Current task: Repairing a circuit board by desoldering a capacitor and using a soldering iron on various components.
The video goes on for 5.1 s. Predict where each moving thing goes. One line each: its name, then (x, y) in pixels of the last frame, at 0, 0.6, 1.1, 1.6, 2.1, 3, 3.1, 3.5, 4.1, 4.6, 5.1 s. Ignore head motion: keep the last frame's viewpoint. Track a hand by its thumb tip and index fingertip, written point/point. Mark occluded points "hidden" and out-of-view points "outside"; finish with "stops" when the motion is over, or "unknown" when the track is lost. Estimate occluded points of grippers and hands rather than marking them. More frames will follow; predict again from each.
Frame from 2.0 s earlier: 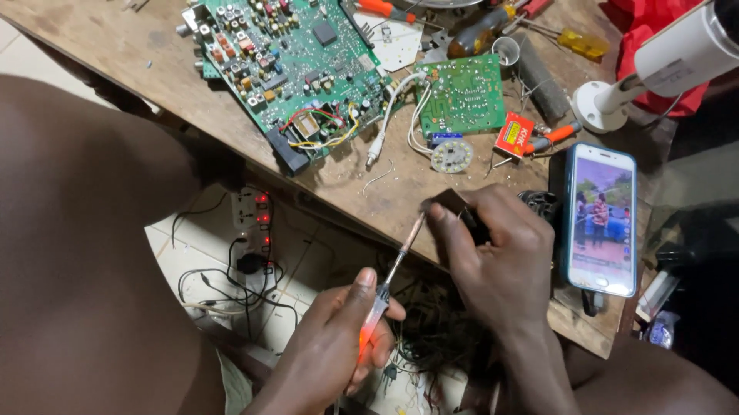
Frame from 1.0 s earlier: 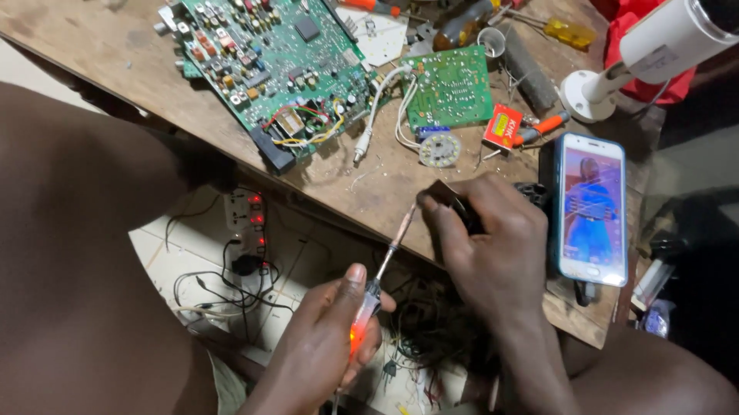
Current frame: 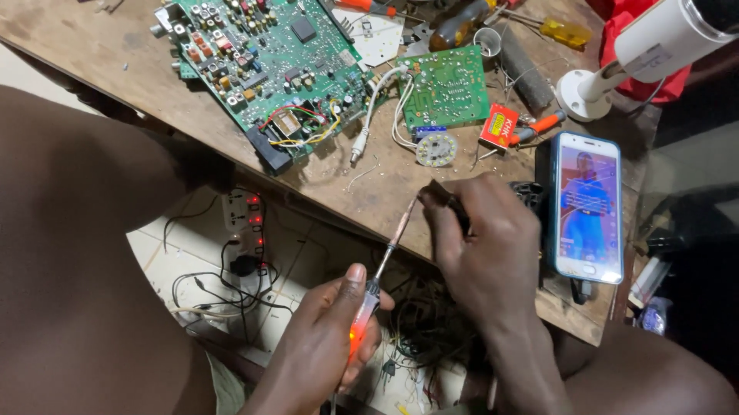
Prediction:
folded brown sandpaper piece: (445, 197) (459, 195) (436, 209) (435, 211) (443, 190) (438, 195) (424, 212) (455, 265) hidden hidden (424, 215)
right hand: (429, 207)/(439, 202) (441, 202)/(452, 203) (422, 220)/(429, 215) (420, 218)/(430, 211) (429, 202)/(435, 199) (420, 210)/(435, 207) (408, 224)/(421, 223) (434, 298)/(424, 272) (569, 414)/(554, 405) (574, 342)/(562, 285) (416, 238)/(421, 223)

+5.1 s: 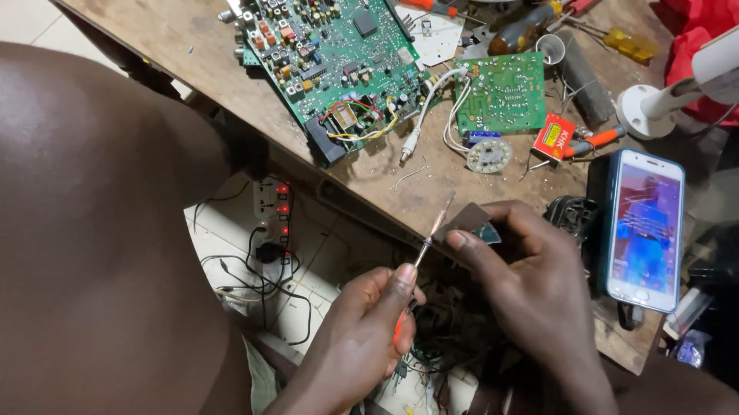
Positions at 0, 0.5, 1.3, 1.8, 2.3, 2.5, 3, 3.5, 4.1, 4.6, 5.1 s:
folded brown sandpaper piece: (469, 222) (456, 222) (464, 233) (473, 229) (475, 221) (471, 225) (477, 209) (474, 226) (467, 224) stops
left hand: (405, 273)/(420, 305) (402, 270)/(421, 305) (389, 259)/(414, 299) (419, 279)/(430, 309) (411, 280)/(435, 302) (411, 282)/(433, 303) (420, 289)/(422, 314) (424, 298)/(400, 310) (414, 293)/(391, 302) (413, 290)/(389, 303) (416, 286)/(390, 309)
right hand: (459, 244)/(465, 229) (445, 239)/(452, 225) (455, 251)/(456, 228) (461, 248)/(466, 231) (462, 226)/(461, 213) (455, 234)/(455, 222) (464, 222)/(465, 211) (465, 233)/(473, 226) (458, 236)/(463, 227) stops

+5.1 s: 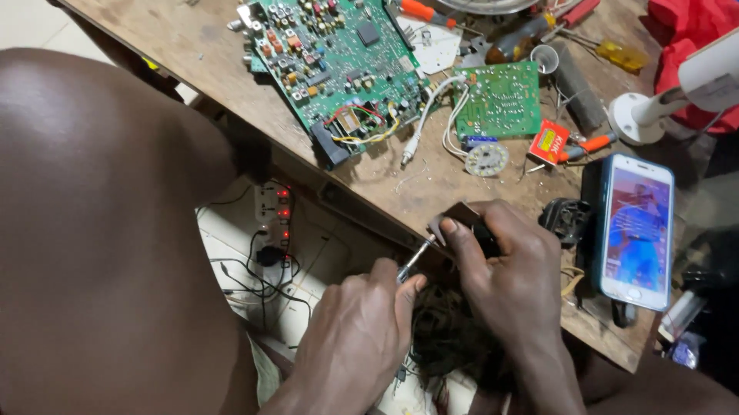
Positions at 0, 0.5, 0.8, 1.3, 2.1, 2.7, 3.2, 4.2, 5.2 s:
folded brown sandpaper piece: (462, 218) (461, 225) (457, 217) (458, 215) (468, 214) (469, 211) (481, 199) (498, 197) (515, 196)
left hand: (413, 284)/(387, 307) (413, 281)/(387, 309) (414, 279)/(386, 303) (413, 281)/(386, 305) (411, 283)/(383, 300) (406, 278)/(380, 289) (409, 280)/(382, 288) (406, 280)/(378, 285) (410, 279)/(406, 303)
right hand: (453, 232)/(458, 223) (452, 237)/(460, 228) (447, 230)/(455, 223) (450, 226)/(459, 222) (459, 222)/(461, 225) (458, 225)/(461, 224) (469, 214)/(476, 217) (486, 206)/(492, 202) (501, 207)/(501, 204)

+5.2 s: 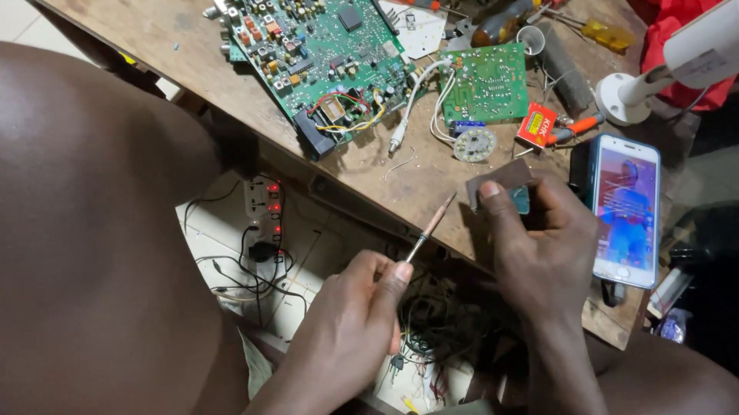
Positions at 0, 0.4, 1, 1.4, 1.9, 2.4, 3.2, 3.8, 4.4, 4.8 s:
soldering iron with translucent red-lit handle: (401, 274) (395, 282) (392, 280) (393, 283) (394, 282) (391, 282) (394, 283) (387, 282) (395, 280) (398, 274)
folded brown sandpaper piece: (501, 183) (459, 202) (471, 193) (478, 187) (469, 185) (466, 181) (466, 195) (453, 184) (481, 190) (502, 183)
left hand: (398, 271)/(396, 295) (383, 260)/(405, 296) (381, 261)/(400, 296) (383, 262)/(403, 296) (389, 262)/(408, 303) (382, 256)/(409, 290) (382, 259)/(405, 291) (386, 261)/(399, 290) (392, 265)/(400, 289) (401, 289)/(409, 288)
right hand: (487, 195)/(488, 192) (455, 210)/(463, 198) (460, 207)/(468, 211) (469, 199)/(477, 191) (462, 194)/(470, 200) (457, 195)/(466, 197) (454, 208)/(461, 204) (449, 200)/(458, 201) (469, 209)/(472, 206) (488, 197)/(489, 202)

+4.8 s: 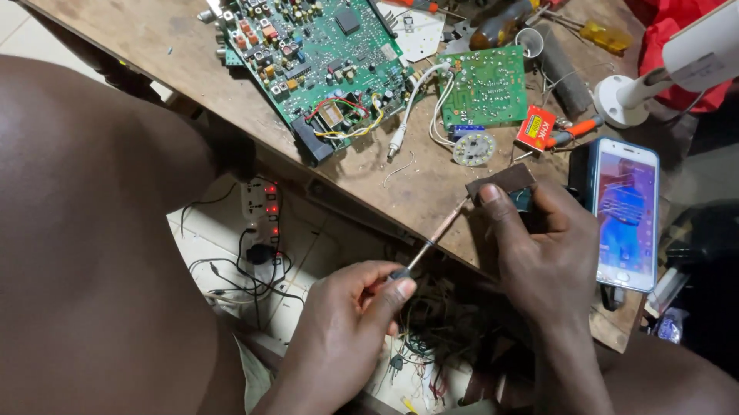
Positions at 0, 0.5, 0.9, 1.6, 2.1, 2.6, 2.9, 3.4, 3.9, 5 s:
soldering iron with translucent red-lit handle: (401, 276) (381, 267) (381, 269) (387, 273) (384, 274) (386, 271) (383, 270) (382, 272) (388, 274) (389, 281)
folded brown sandpaper piece: (503, 184) (511, 188) (485, 190) (458, 188) (468, 197) (462, 188) (463, 189) (470, 172) (467, 194) (457, 177)
left hand: (404, 291)/(412, 289) (399, 293)/(381, 256) (383, 289)/(386, 278) (384, 283)/(385, 288) (382, 279)/(387, 289) (389, 280)/(386, 285) (389, 283)/(377, 283) (391, 284)/(377, 281) (392, 288)/(378, 286) (378, 273)/(391, 299)
right hand: (489, 199)/(490, 203) (495, 198)/(496, 199) (471, 205)/(470, 206) (449, 200)/(451, 186) (454, 211)/(466, 212) (460, 194)/(469, 190) (459, 197)/(467, 190) (465, 183)/(472, 178) (461, 199)/(465, 197) (453, 188)/(458, 185)

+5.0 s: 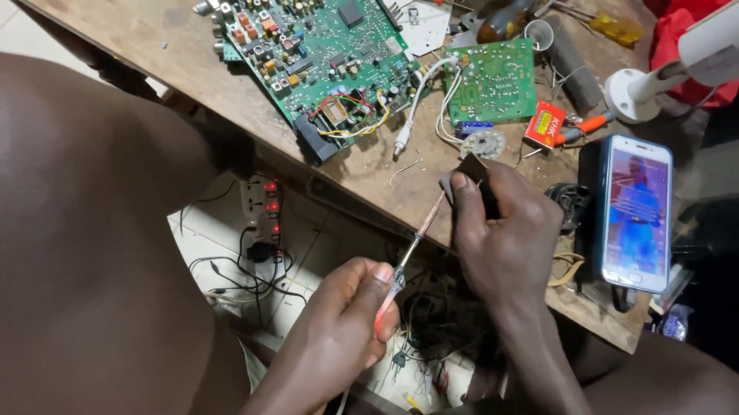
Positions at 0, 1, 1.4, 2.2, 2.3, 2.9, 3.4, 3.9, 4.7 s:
folded brown sandpaper piece: (469, 174) (463, 188) (490, 198) (480, 197) (475, 194) (462, 184) (466, 195) (457, 184) (464, 191)
right hand: (464, 186)/(469, 182) (458, 201)/(455, 182) (478, 213)/(478, 204) (470, 212)/(479, 215) (462, 207)/(473, 209) (455, 197)/(456, 192) (457, 206)/(458, 195) (452, 199)/(453, 187) (457, 199)/(466, 208)

